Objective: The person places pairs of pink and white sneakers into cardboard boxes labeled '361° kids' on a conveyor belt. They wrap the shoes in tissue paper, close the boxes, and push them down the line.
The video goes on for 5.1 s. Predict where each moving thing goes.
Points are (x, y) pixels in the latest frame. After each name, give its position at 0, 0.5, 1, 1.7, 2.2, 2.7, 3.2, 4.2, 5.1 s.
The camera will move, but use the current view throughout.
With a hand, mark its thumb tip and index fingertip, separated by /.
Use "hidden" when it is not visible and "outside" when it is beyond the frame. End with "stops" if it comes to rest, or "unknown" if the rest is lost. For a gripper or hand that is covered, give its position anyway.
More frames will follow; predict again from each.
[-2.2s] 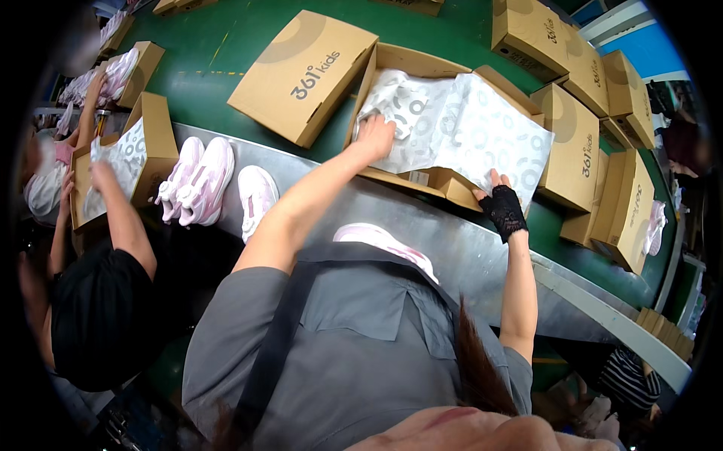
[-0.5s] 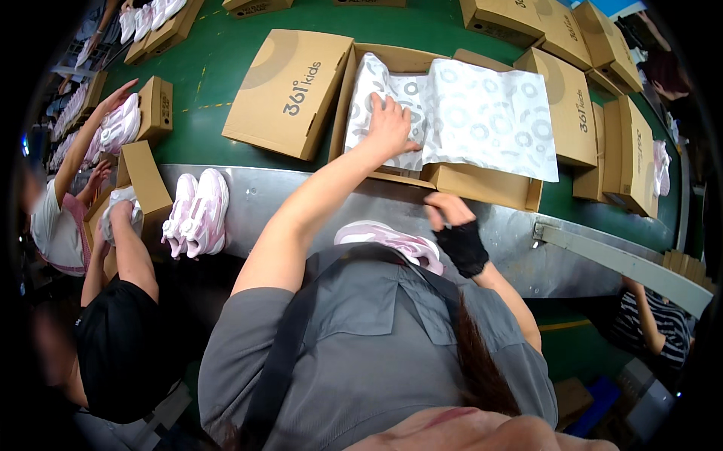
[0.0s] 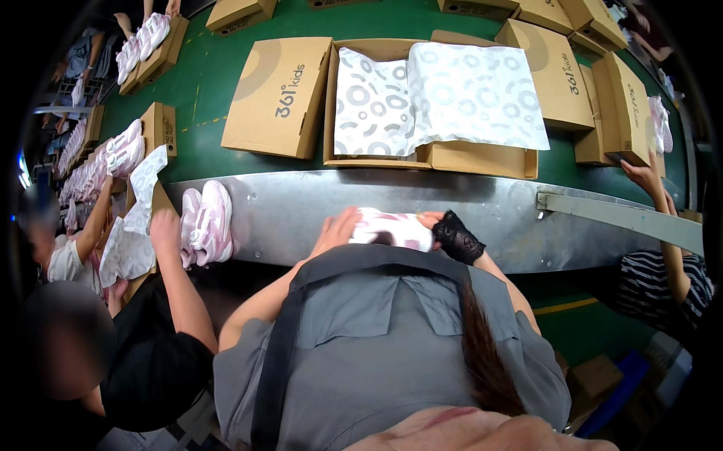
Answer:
361° kids cardboard shoebox: (418, 110) (427, 103) (411, 100) (438, 97) (444, 128) (560, 68) (551, 55) hidden hidden
pink and white sneaker: (391, 229) (410, 95) hidden hidden hidden hidden hidden hidden hidden
361° kids cardboard shoebox: (279, 97) (279, 97) (279, 97) (279, 97) (279, 97) (279, 97) (279, 97) (335, 77) (361, 83)
left hand: (365, 246)/(362, 216) (408, 89)/(406, 107) (379, 127)/(373, 128) (368, 85)/(383, 95) (442, 179)/(401, 146) (388, 195)/(368, 184) (351, 220)/(346, 217) (310, 236)/(321, 240) (305, 232)/(317, 236)
right hand: (421, 219)/(416, 215) (464, 163)/(468, 155) (455, 160)/(468, 125) (501, 149)/(520, 138) (484, 175)/(463, 164) (603, 103)/(582, 104) (531, 103)/(524, 118) (329, 125)/(323, 133) (372, 116)/(359, 125)

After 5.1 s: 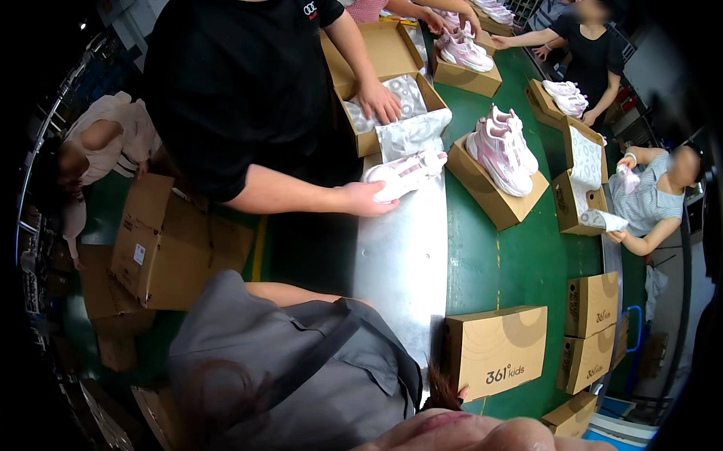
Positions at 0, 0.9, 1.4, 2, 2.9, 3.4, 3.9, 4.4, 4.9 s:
361° kids cardboard shoebox: (497, 352) (495, 354) (481, 358) (492, 351) (502, 435) stops
361° kids cardboard shoebox: (497, 186) (497, 186) (497, 186) (497, 186) (493, 184) (519, 245) (519, 334) stops
pink and white sneaker: (515, 138) (515, 138) (515, 138) (514, 138) (514, 138) (528, 223) (522, 331) (487, 340) (453, 300)
pink and white sneaker: (499, 158) (499, 158) (499, 158) (500, 159) (500, 160) (529, 262) (517, 362) stops
left hand: (379, 322)/(373, 329) (378, 316)/(371, 324) (388, 295)/(379, 299) (494, 306)/(488, 311) (467, 138)/(462, 142) (492, 261)/(481, 240) (505, 333)/(517, 328) (513, 339)/(517, 333) (497, 316)/(510, 316)
right hand: (476, 386)/(468, 369) (459, 394)/(458, 385) (451, 410)/(448, 401) (465, 414)/(459, 405) (438, 392)/(436, 392) (456, 382)/(456, 381) (483, 391)/(489, 394) (500, 362)/(502, 360) (469, 324)/(473, 319)

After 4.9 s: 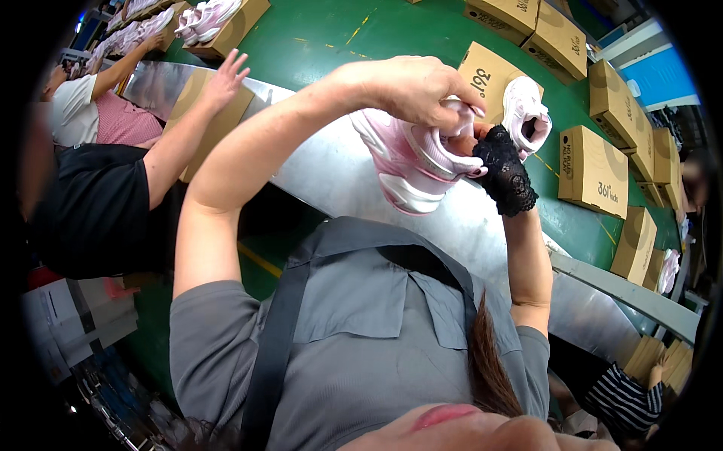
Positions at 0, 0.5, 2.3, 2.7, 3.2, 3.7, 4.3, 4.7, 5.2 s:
361° kids cardboard shoebox: (495, 92) (495, 92) (479, 84) (506, 129) stops
pink and white sneaker: (412, 156) (392, 160) (286, 131) (286, 131) (286, 131) (286, 131) (290, 149) (427, 135) hidden
white patterned tissue paper: hidden hidden hidden (505, 105) (505, 105) (497, 116) (464, 91) (469, 77) (512, 107)
left hand: (459, 113)/(470, 97) (434, 94)/(436, 82) (436, 116)/(429, 78) (385, 127)/(386, 97) (408, 122)/(404, 106) (438, 110)/(447, 101) (393, 45)/(391, 42) (396, 41)/(395, 38) (476, 108)/(471, 110)
right hand: (452, 150)/(450, 139) (428, 140)/(422, 133) (474, 152)/(508, 123) (549, 198)/(548, 190) (523, 219)/(512, 212) (432, 158)/(432, 140) (281, 183)/(288, 166) (466, 145)/(463, 147) (430, 124)/(434, 126)

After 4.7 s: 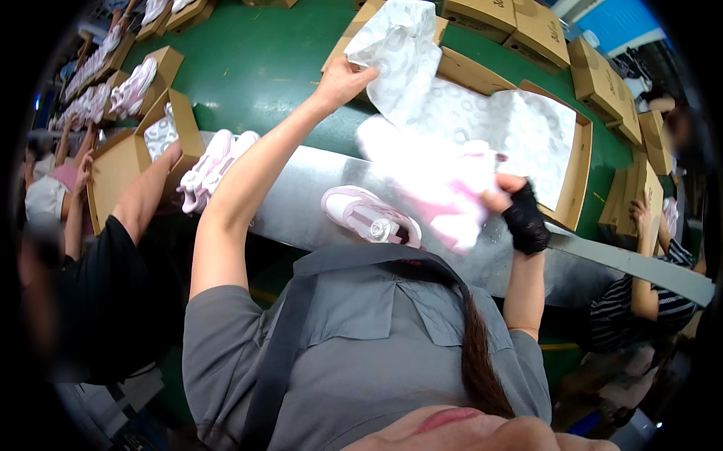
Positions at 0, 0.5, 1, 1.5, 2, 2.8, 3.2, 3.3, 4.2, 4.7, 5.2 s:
361° kids cardboard shoebox: (503, 138) (503, 138) (503, 138) (503, 138) (504, 133) (478, 126) (477, 70) (440, 53) (499, 96) (516, 112) (454, 124)
pink and white sneaker: (371, 218) (371, 218) (366, 210) (433, 194) (493, 128) hidden hidden hidden hidden hidden hidden
white patterned tissue paper: (469, 113) (511, 129) (536, 135) (536, 135) (536, 135) hidden hidden hidden hidden hidden hidden
left hand: (377, 72)/(374, 66) (470, 126)/(462, 123) (416, 185)/(425, 147) (412, 205)/(408, 162) (467, 117)/(465, 123) (452, 139)/(446, 133) (429, 65)/(430, 56) (388, 38)/(391, 41) (462, 91)/(457, 87) (479, 113)/(476, 97) (429, 124)/(426, 118)
right hand: (477, 190)/(471, 186) (423, 145)/(427, 144) (381, 231)/(380, 211) (477, 205)/(467, 197) (512, 192)/(527, 185) (492, 194)/(496, 166) (488, 164)/(495, 137) (477, 146)/(489, 117) (532, 171)/(527, 162) (545, 200)/(538, 180) (495, 184)/(489, 178)

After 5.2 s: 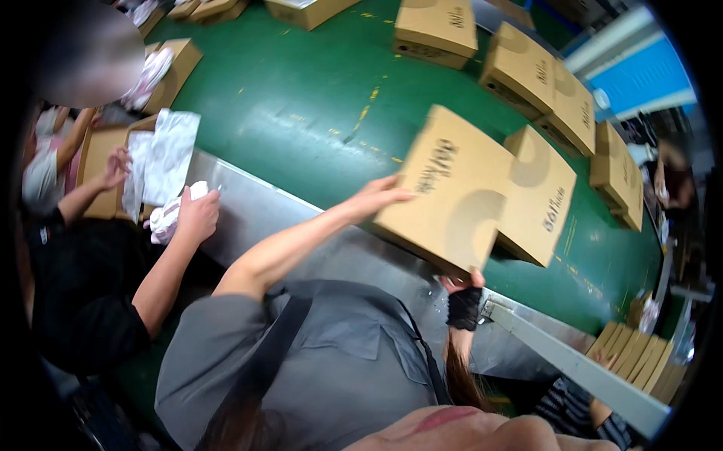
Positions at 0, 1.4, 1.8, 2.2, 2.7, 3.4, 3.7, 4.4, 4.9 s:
361° kids cardboard shoebox: (446, 192) (530, 216) stops
361° kids cardboard shoebox: (172, 73) (172, 73) (172, 73) (191, 77) (202, 76) (346, 113) stops
pink and white sneaker: hidden (151, 81) (151, 81) (167, 76) (177, 74) (324, 106) (314, 116) (254, 199) (217, 215)
pink and white sneaker: hidden (162, 83) (162, 83) (182, 81) (196, 76) (342, 91) (336, 104) (336, 104) (361, 113)
left hand: (414, 196)/(415, 184) (259, 213)/(251, 195) (191, 109)/(181, 105) (134, 101)/(140, 101) (159, 97)/(177, 94) (272, 153)/(285, 156) (273, 123)/(278, 88) (254, 150)/(255, 148) (213, 220)/(214, 204)
right hand: (475, 266)/(470, 256) (374, 244)/(391, 238) (359, 229)/(375, 223) (355, 230)/(372, 224) (357, 234)/(373, 228) (333, 130)/(354, 121) (331, 127)/(346, 125) (269, 171)/(279, 168) (359, 142)/(370, 130)

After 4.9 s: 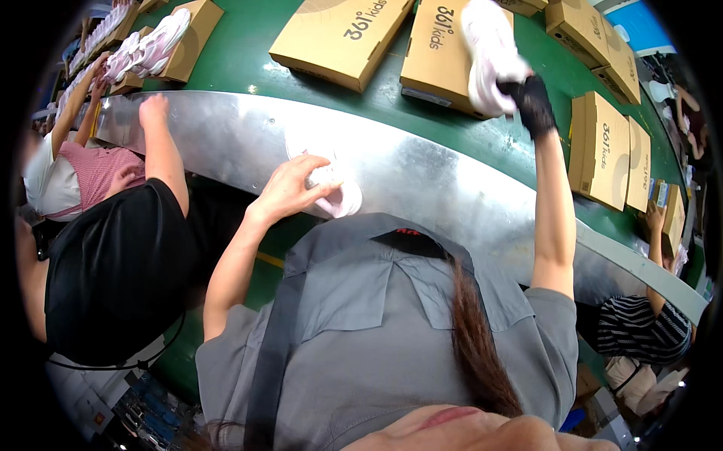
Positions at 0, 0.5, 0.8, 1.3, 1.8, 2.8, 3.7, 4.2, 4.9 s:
361° kids cardboard shoebox: (450, 56) (461, 46) (458, 48) (497, 90) stops
pink and white sneaker: (323, 175) (300, 140) (300, 140) (300, 140) (300, 140) (300, 140) (304, 161) (492, 87) hidden
pink and white sneaker: (493, 56) (394, 199) (383, 186) stops
white patterned tissue paper: hidden hidden hidden (469, 55) (445, 68) (511, 87) (493, 85) (463, 64) (480, 70)
left hand: (332, 181)/(328, 162) (406, 169)/(395, 148) (426, 62)/(411, 34) (441, 97)/(442, 74) (435, 85)/(441, 83) (432, 56)/(435, 55) (397, 34)/(405, 28) (402, 29)/(412, 23) (451, 76)/(452, 66)
right hand: (499, 85)/(500, 73) (460, 106)/(462, 74) (465, 125)/(494, 95) (529, 173)/(517, 167) (491, 172)/(488, 157) (559, 156)/(586, 142) (290, 203)/(291, 189) (494, 117)/(492, 108) (404, 122)/(409, 102)

